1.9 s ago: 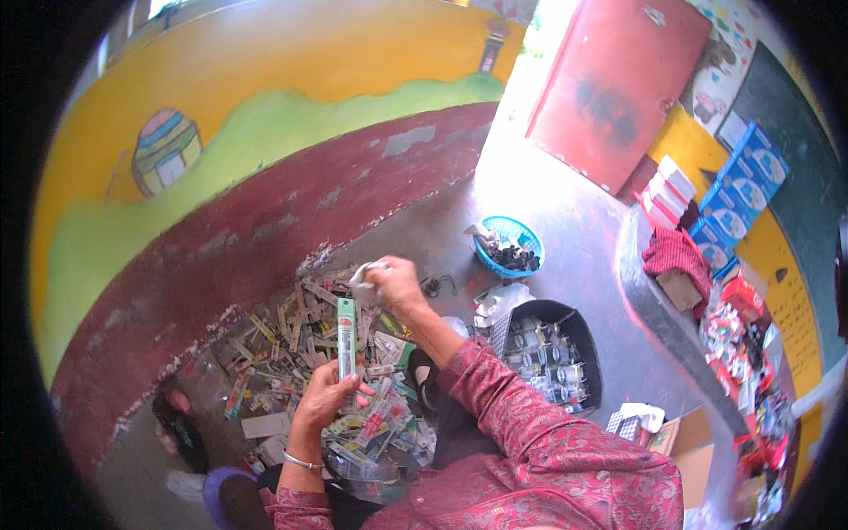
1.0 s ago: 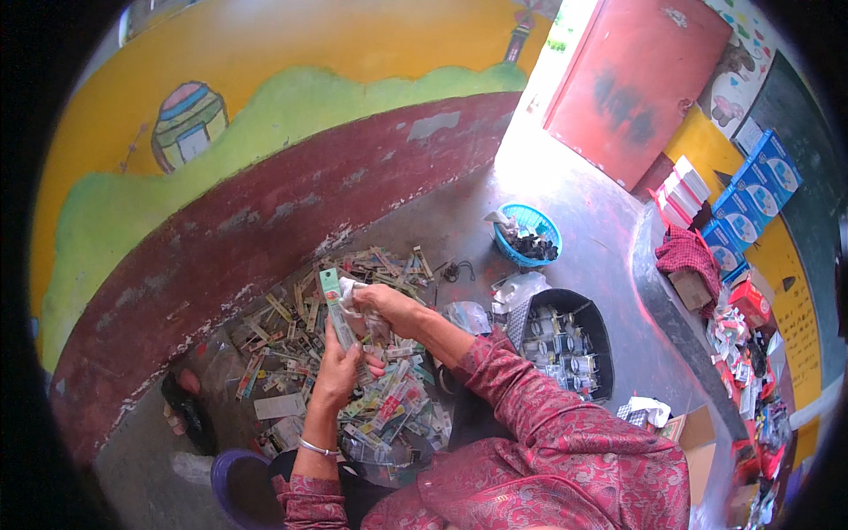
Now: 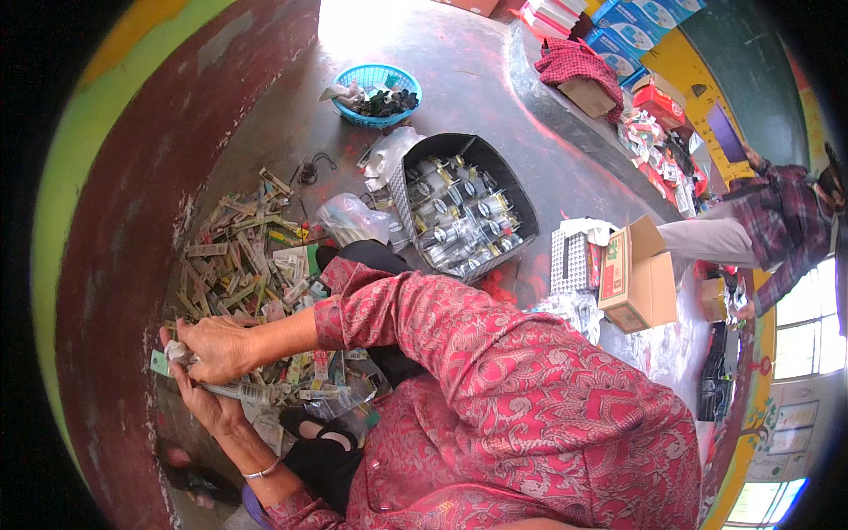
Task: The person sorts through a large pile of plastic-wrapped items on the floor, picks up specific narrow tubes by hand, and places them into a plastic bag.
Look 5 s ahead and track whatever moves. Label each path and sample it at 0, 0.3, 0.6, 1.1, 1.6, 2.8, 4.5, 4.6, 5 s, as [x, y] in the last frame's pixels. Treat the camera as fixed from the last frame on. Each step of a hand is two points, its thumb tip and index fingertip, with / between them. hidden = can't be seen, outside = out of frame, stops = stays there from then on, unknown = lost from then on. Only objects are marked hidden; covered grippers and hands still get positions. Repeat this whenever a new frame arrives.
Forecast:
narrow green refill packet: [209, 380] [170, 365] [177, 387] [177, 397] [170, 381] hidden [204, 415] [206, 412] [221, 414]
crumpled white cloth: [178, 352] [195, 363] [214, 373] [247, 388] hidden hidden hidden hidden hidden
narrow yellow and white packet: hidden hidden hidden hidden hidden hidden [262, 349] [262, 349] [272, 332]
left hand: [169, 357]/[169, 328] [169, 357]/[170, 326] [150, 382]/[150, 346] [142, 410]/[133, 377] [174, 360]/[159, 360] [260, 368]/[239, 327] [184, 403]/[180, 391] [186, 401]/[183, 389] [206, 401]/[206, 394]
right hand: [196, 368]/[194, 346] [193, 377]/[191, 361] [224, 396]/[216, 395] [206, 381]/[221, 382] [234, 380]/[230, 376] [189, 350]/[185, 346] [273, 329]/[271, 328] [276, 331]/[274, 332] [285, 365]/[276, 366]

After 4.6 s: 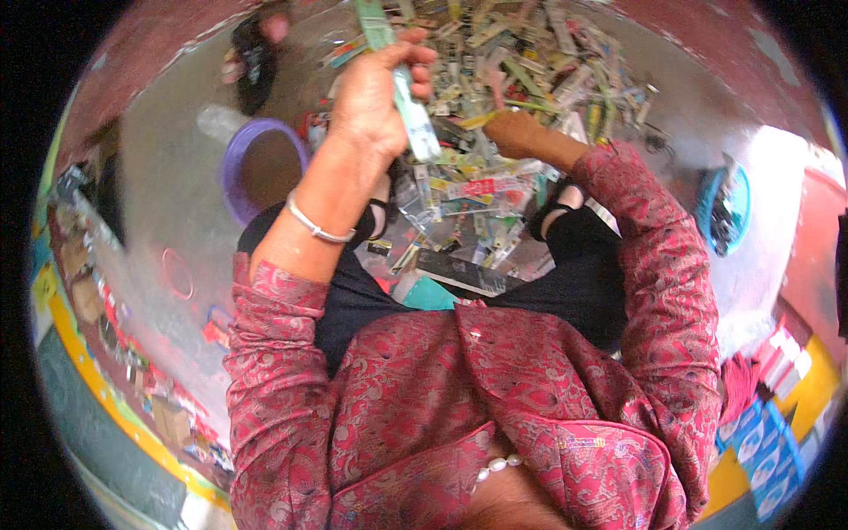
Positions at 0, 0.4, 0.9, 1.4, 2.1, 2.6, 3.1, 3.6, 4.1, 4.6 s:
narrow green refill packet: [400, 79] [395, 96] [401, 98] [411, 78] [375, 84] [384, 73] [378, 81] [411, 76] [430, 67] [447, 80]
crumpled white cloth: hidden hidden hidden hidden hidden hidden hidden [550, 145] [529, 232] [563, 215]
clear pack of black pen refills: hidden hidden hidden hidden hidden hidden [522, 119] [506, 78] [482, 103] [529, 88]
narrow yellow and white packet: [477, 121] [487, 120] [510, 134] [532, 149] [551, 162] [562, 166] [573, 170] stops
left hand: [412, 44]/[426, 35] [408, 70]/[414, 64] [416, 71]/[426, 65] [425, 49]/[441, 39] [368, 33]/[386, 25] [373, 28]/[399, 16] [378, 33]/[402, 23] [448, 46]/[450, 44] [477, 48]/[470, 50] [468, 36]/[494, 43]
right hand: [504, 138]/[500, 134] [452, 141]/[447, 128] [521, 141]/[517, 128] [552, 161]/[548, 151] [495, 144]/[504, 140] [559, 134]/[559, 132] [527, 120]/[530, 123] [523, 108]/[491, 102] [494, 184]/[483, 187] [543, 148]/[534, 167]

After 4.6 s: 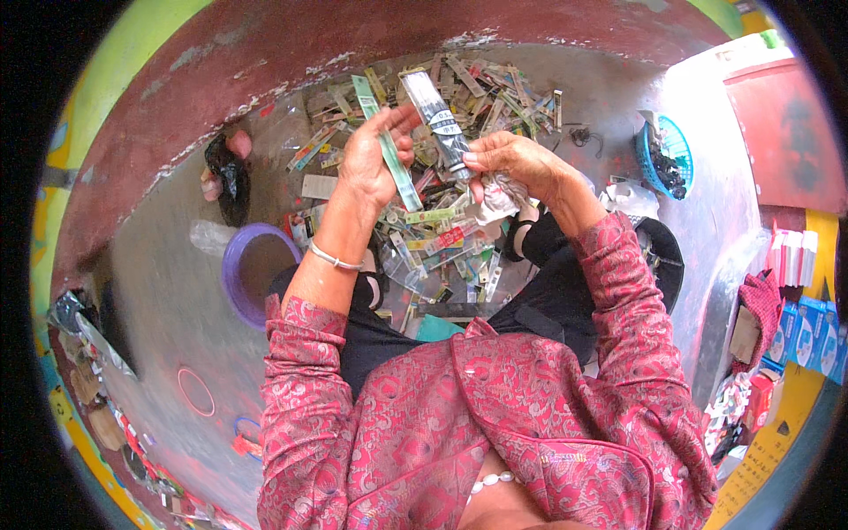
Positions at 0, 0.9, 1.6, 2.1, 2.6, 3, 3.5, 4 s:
narrow green refill packet: [387, 143] [386, 124] [383, 108] [391, 114] [384, 133] [390, 113] [398, 87] [422, 125]
crumpled white cloth: [500, 199] [486, 208] [482, 193] [480, 200] [488, 193] [491, 164] [495, 126] [498, 86]
clear pack of black pen refills: [439, 125] [428, 131] [429, 114] [429, 120] [425, 121] [421, 124] [437, 104] [458, 167]
left hand: [390, 107]/[409, 107] [431, 116]/[416, 124] [422, 118]/[413, 120] [428, 115]/[417, 119] [419, 118]/[415, 117] [426, 135]/[423, 135] [437, 133]/[440, 133] [464, 163]/[460, 162]
right hand: [464, 159]/[465, 176] [456, 175]/[453, 184] [465, 145]/[458, 156] [457, 153]/[452, 164] [466, 142]/[454, 152] [472, 117]/[478, 118] [448, 140]/[442, 127] [512, 52]/[516, 51]

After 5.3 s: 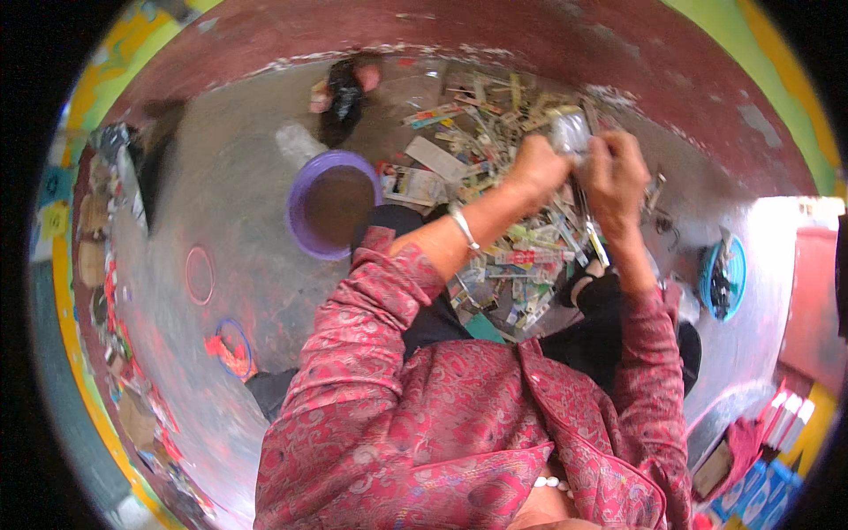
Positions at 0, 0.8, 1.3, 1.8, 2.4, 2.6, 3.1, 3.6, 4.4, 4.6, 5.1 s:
narrow green refill packet: hidden [521, 121] [533, 141] [530, 165] [549, 154] [558, 155] [563, 146] [552, 145] [534, 145] [535, 144] [545, 154]
crumpled white cloth: hidden [590, 203] [593, 201] [586, 221] [589, 197] [590, 198] hidden hidden [587, 197] [655, 183] [660, 181]
clear pack of black pen refills: [571, 143] [570, 119] [577, 113] [537, 113] [568, 116] [582, 117] [590, 125] [616, 167] [589, 149] [595, 146] [608, 173]
left hand: [574, 159]/[567, 161] [555, 110]/[554, 115] [562, 112]/[567, 121] [561, 130]/[566, 130] [584, 136]/[584, 149] [593, 152]/[588, 157] [592, 183]/[595, 173] [599, 209]/[611, 182] [568, 126]/[581, 128] [573, 126]/[582, 127] [581, 140]/[589, 154]
right hand: [598, 142]/[602, 144] [607, 160]/[597, 158] [607, 157]/[593, 154] [600, 179]/[591, 172] [595, 165]/[606, 158] [600, 163]/[613, 164] [608, 160]/[614, 155] [635, 150]/[622, 154] [613, 149]/[604, 154] [686, 156]/[676, 157] [682, 151]/[678, 153]

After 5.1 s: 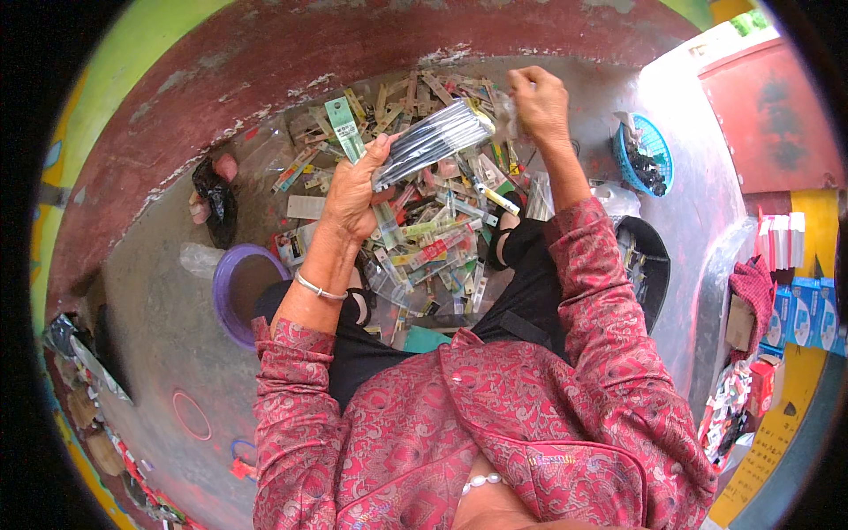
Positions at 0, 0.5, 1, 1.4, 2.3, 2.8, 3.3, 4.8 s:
narrow green refill packet: [362, 166] [348, 169] [340, 154] [363, 138] [350, 157] [336, 132] [299, 163] [358, 163]
crumpled white cloth: [505, 114] [504, 154] [478, 158] [462, 152] [417, 135] [415, 161] [486, 122] [419, 156]
clear pack of black pen refills: [432, 143] [418, 131] [408, 135] [386, 136] [379, 140] [383, 138] [361, 137] [390, 155]
left hand: [385, 132]/[407, 137] [338, 120]/[385, 126] [364, 129]/[373, 129] [401, 142]/[407, 148] [376, 142]/[379, 131] [381, 134]/[383, 129] [315, 128]/[309, 126] [363, 121]/[393, 130]
right hand: [509, 73]/[510, 76] [463, 117]/[465, 120] [469, 103]/[472, 119] [402, 119]/[407, 117] [434, 114]/[416, 87] [420, 163]/[423, 146] [486, 124]/[471, 115] [425, 160]/[434, 139]

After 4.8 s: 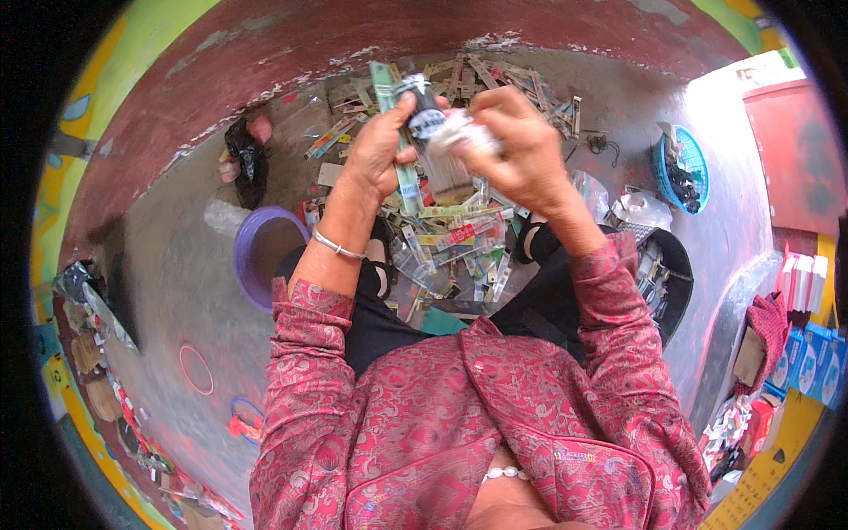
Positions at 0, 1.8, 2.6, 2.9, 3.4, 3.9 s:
narrow green refill packet: [396, 136] [421, 127] [403, 119] [380, 116] [371, 102] [379, 126]
crumpled white cloth: [461, 136] [508, 115] [508, 105] [453, 113] [463, 186] [502, 138]
clear pack of black pen refills: [431, 132] [452, 155] [442, 138] [421, 115] [415, 93] [424, 108]
left hand: [406, 95]/[436, 108] [464, 168]/[471, 145] [437, 126]/[458, 127] [402, 109]/[426, 116] [392, 92]/[419, 88] [397, 86]/[409, 84]
right hand: [467, 142]/[478, 122] [502, 106]/[501, 100] [521, 77]/[518, 81] [428, 164]/[435, 151] [450, 131]/[444, 143] [479, 142]/[489, 135]

